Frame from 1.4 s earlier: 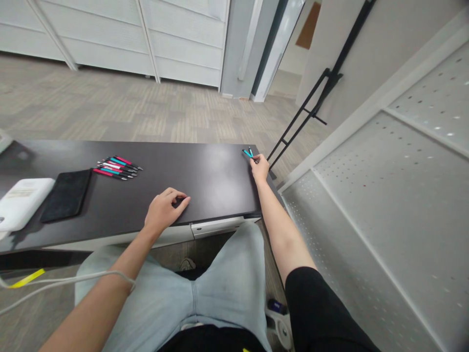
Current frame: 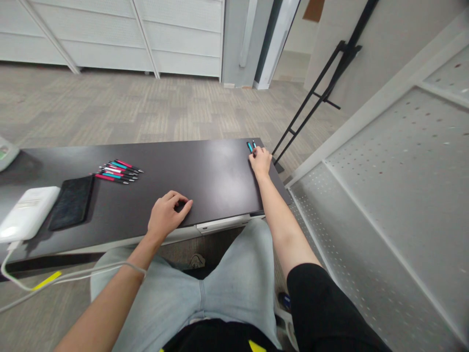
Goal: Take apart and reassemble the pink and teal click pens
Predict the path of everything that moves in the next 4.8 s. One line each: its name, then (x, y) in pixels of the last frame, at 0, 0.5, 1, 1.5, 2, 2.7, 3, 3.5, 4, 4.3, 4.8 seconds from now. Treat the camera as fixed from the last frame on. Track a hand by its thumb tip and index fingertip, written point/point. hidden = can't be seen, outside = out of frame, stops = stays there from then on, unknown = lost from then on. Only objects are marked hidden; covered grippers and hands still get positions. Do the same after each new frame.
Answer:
teal click pen: hidden hidden hidden hidden hidden hidden hidden (138, 160) (150, 152) (191, 162) (190, 188)
black pen grip section: hidden hidden hidden hidden hidden hidden hidden hidden (156, 160) (186, 171) (184, 189)
left hand: (190, 200)/(187, 208) (189, 200)/(186, 208) (189, 200)/(186, 208) (188, 201)/(186, 208) (190, 200)/(191, 206) (199, 201)/(200, 206) unknown
right hand: (253, 155)/(249, 153) (254, 155)/(252, 153) (255, 156)/(252, 152) (254, 154)/(252, 152) (255, 151)/(252, 149) (144, 167)/(141, 171) (126, 160)/(122, 163) (126, 160)/(124, 160) (141, 144)/(138, 139) (188, 153)/(202, 148) (194, 188)/(193, 193)

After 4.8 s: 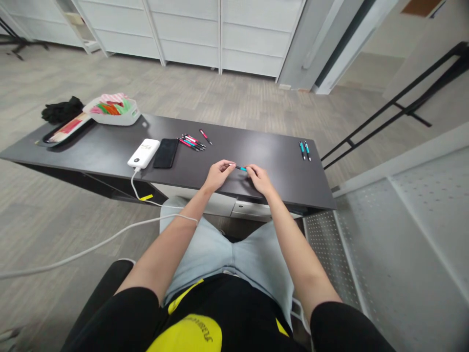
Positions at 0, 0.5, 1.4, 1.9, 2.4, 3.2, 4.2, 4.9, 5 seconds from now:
teal click pen: (241, 168) (246, 165) (247, 165) (249, 167) (251, 167) (252, 164) (253, 163) (252, 165) (251, 166)
black pen grip section: (237, 167) (241, 161) (242, 162) (242, 163) (245, 164) (247, 157) (249, 155) (243, 160) (242, 161)
left hand: (234, 165)/(234, 166) (237, 154)/(242, 155) (238, 155)/(239, 158) (244, 151)/(238, 159) (239, 155)/(237, 159) (226, 163)/(227, 158) (255, 151)/(253, 156) (249, 156)/(242, 161) (249, 157)/(241, 161)
right hand: (245, 169)/(241, 174) (244, 167)/(246, 174) (245, 168)/(246, 168) (245, 168)/(246, 168) (245, 168)/(248, 168) (248, 164)/(248, 165) (250, 163)/(251, 167) (246, 165)/(246, 167) (245, 166)/(246, 166)

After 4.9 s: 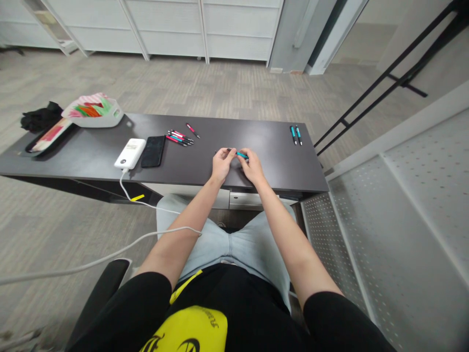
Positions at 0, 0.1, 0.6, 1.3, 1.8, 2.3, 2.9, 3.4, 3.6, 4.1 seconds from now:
black pen grip section: (232, 151) (232, 151) (232, 151) (231, 153) (228, 149) (205, 146) (222, 152) stops
left hand: (238, 146)/(231, 151) (238, 146)/(230, 152) (238, 145)/(228, 153) (237, 145)/(227, 154) (231, 139)/(224, 148) (207, 134)/(199, 137) (229, 157)/(227, 153) (231, 162)/(225, 153) (229, 161)/(224, 153) (231, 159)/(225, 148)

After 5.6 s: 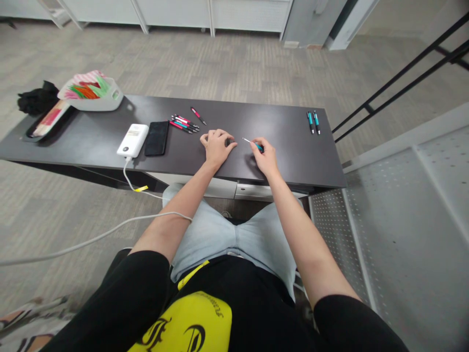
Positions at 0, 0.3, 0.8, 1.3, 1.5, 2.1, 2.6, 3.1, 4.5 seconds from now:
teal click pen: (259, 147) (257, 147) (249, 152) (259, 146) (259, 146) (259, 144) (257, 144) (251, 142) (246, 134)
white ink refill: (248, 141) (246, 142) (238, 151) (231, 152) (236, 152) (235, 140) stops
left hand: (234, 143)/(235, 142) (235, 146)/(233, 135) (236, 152)/(238, 154) (223, 156)/(224, 160) (230, 157)/(229, 160) (236, 145)/(237, 149) (214, 138)/(214, 141) (208, 138)/(209, 140) (209, 140)/(211, 141)
right hand: (248, 143)/(250, 146) (247, 144)/(248, 147) (239, 152)/(240, 155) (248, 141)/(251, 145) (248, 142)/(251, 145) (250, 140)/(250, 145) (248, 140)/(251, 142) (246, 143)/(246, 141) (244, 143)/(239, 127)

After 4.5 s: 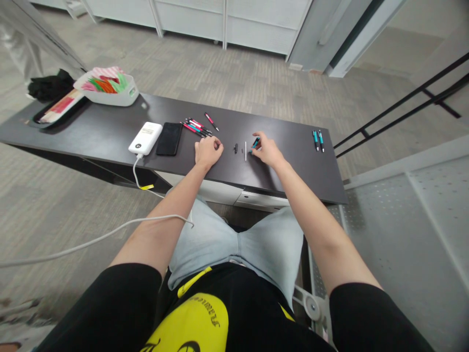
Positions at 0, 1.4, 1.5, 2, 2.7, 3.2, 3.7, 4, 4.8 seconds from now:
teal click pen: (256, 144) (259, 151) (256, 152) (272, 157) (270, 156) (264, 161) (264, 160) (264, 160) (269, 156)
white ink refill: (245, 151) (245, 151) (245, 151) (245, 150) (245, 151) (246, 154) (252, 156) (255, 156) (271, 145)
left hand: (219, 146)/(220, 147) (220, 143)/(220, 143) (225, 147)/(226, 148) (248, 156)/(246, 159) (234, 155)/(234, 156) (238, 152)/(235, 153) (248, 155)/(246, 156) (255, 155)/(254, 156) (250, 150)/(251, 144)
right hand: (253, 152)/(249, 137) (253, 154)/(253, 155) (254, 157)/(255, 157) (270, 160)/(273, 163) (266, 158)/(271, 161) (261, 163)/(263, 164) (260, 163)/(261, 164) (258, 163)/(261, 164) (263, 158)/(265, 159)

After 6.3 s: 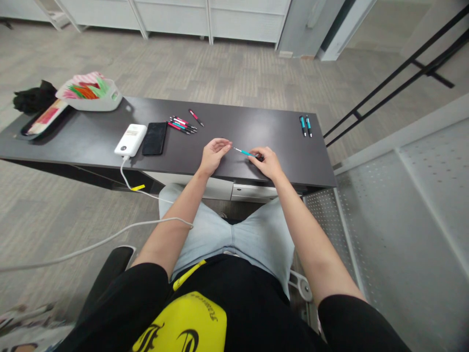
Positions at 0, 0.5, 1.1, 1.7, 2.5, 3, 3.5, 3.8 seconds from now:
black pen grip section: hidden hidden hidden (220, 140) (226, 145) (230, 147) (233, 149) (238, 153)
left hand: (235, 145)/(224, 144) (238, 152)/(230, 147) (238, 161)/(235, 147) (226, 149)/(220, 139) (229, 140)/(218, 142) (234, 144)/(221, 146) (233, 148)/(222, 148) (236, 154)/(228, 151)

